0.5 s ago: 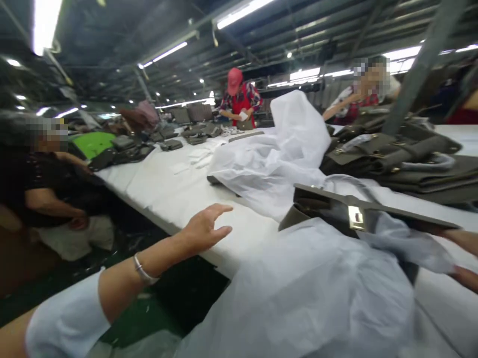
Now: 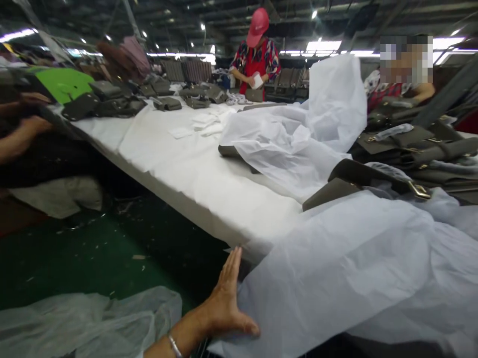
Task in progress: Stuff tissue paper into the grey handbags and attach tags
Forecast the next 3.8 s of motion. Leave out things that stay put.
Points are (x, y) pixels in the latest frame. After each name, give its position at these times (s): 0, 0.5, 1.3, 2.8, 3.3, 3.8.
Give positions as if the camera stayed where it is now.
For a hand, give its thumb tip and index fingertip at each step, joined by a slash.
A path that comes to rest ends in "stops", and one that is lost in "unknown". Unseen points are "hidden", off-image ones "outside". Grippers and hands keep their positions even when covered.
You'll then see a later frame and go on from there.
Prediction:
grey handbag with gold clasp: (355, 187) (355, 187) (355, 187) (406, 225) (407, 241) (408, 262)
white tissue paper sheet: (351, 268) (351, 259) (351, 240) outside (351, 247) (348, 205)

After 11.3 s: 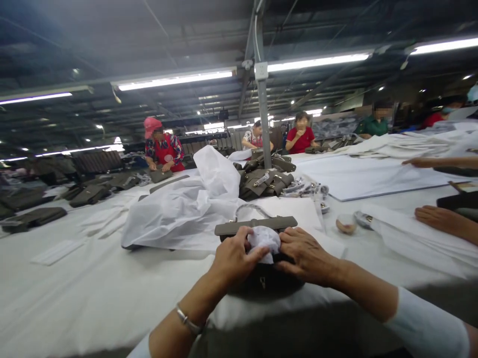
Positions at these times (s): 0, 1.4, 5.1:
white tissue paper sheet: (264, 242) (256, 252) (262, 261)
left hand: (263, 247)/(253, 232) (234, 256)/(240, 258) (254, 271)/(254, 266)
right hand: (274, 261)/(281, 256) (273, 252)/(271, 254) (264, 265)/(260, 261)

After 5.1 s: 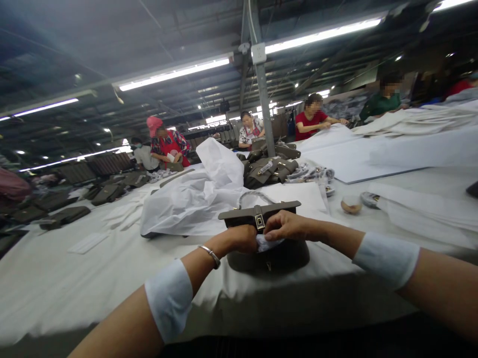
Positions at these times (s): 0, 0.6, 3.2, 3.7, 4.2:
coiled strap in plastic wrap: hidden hidden (321, 179) (342, 186) (289, 234)
left hand: (259, 250)/(260, 246) (244, 248)/(249, 248) unknown
right hand: (267, 242)/(264, 240) (266, 231)/(265, 237) (315, 186)/(318, 185) (351, 171)/(337, 181) (281, 231)/(287, 229)

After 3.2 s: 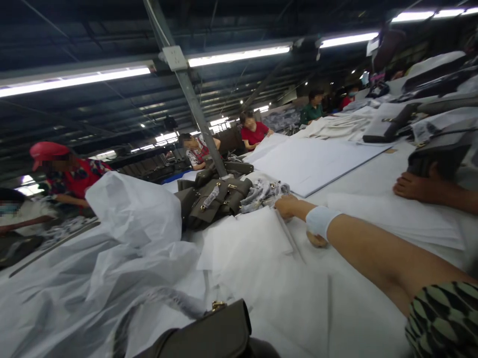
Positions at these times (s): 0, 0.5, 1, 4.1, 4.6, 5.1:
coiled strap in plastic wrap: (278, 200) (308, 239) outside hidden hidden hidden
right hand: (273, 211)/(276, 209) (314, 214)/(297, 226) outside unknown

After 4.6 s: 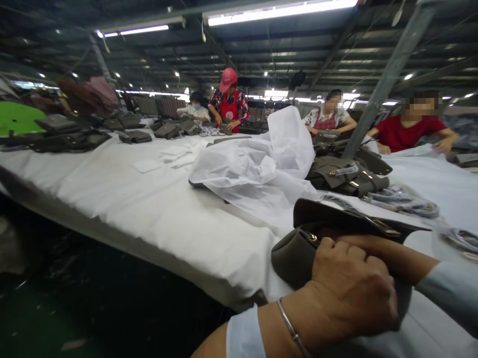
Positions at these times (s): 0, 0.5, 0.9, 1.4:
grey handbag with gold clasp: (329, 254) (337, 258) (339, 255) (324, 248)
left hand: (395, 285)/(372, 272) (268, 243)/(269, 231) (290, 265)/(281, 236) (284, 261)/(279, 239)

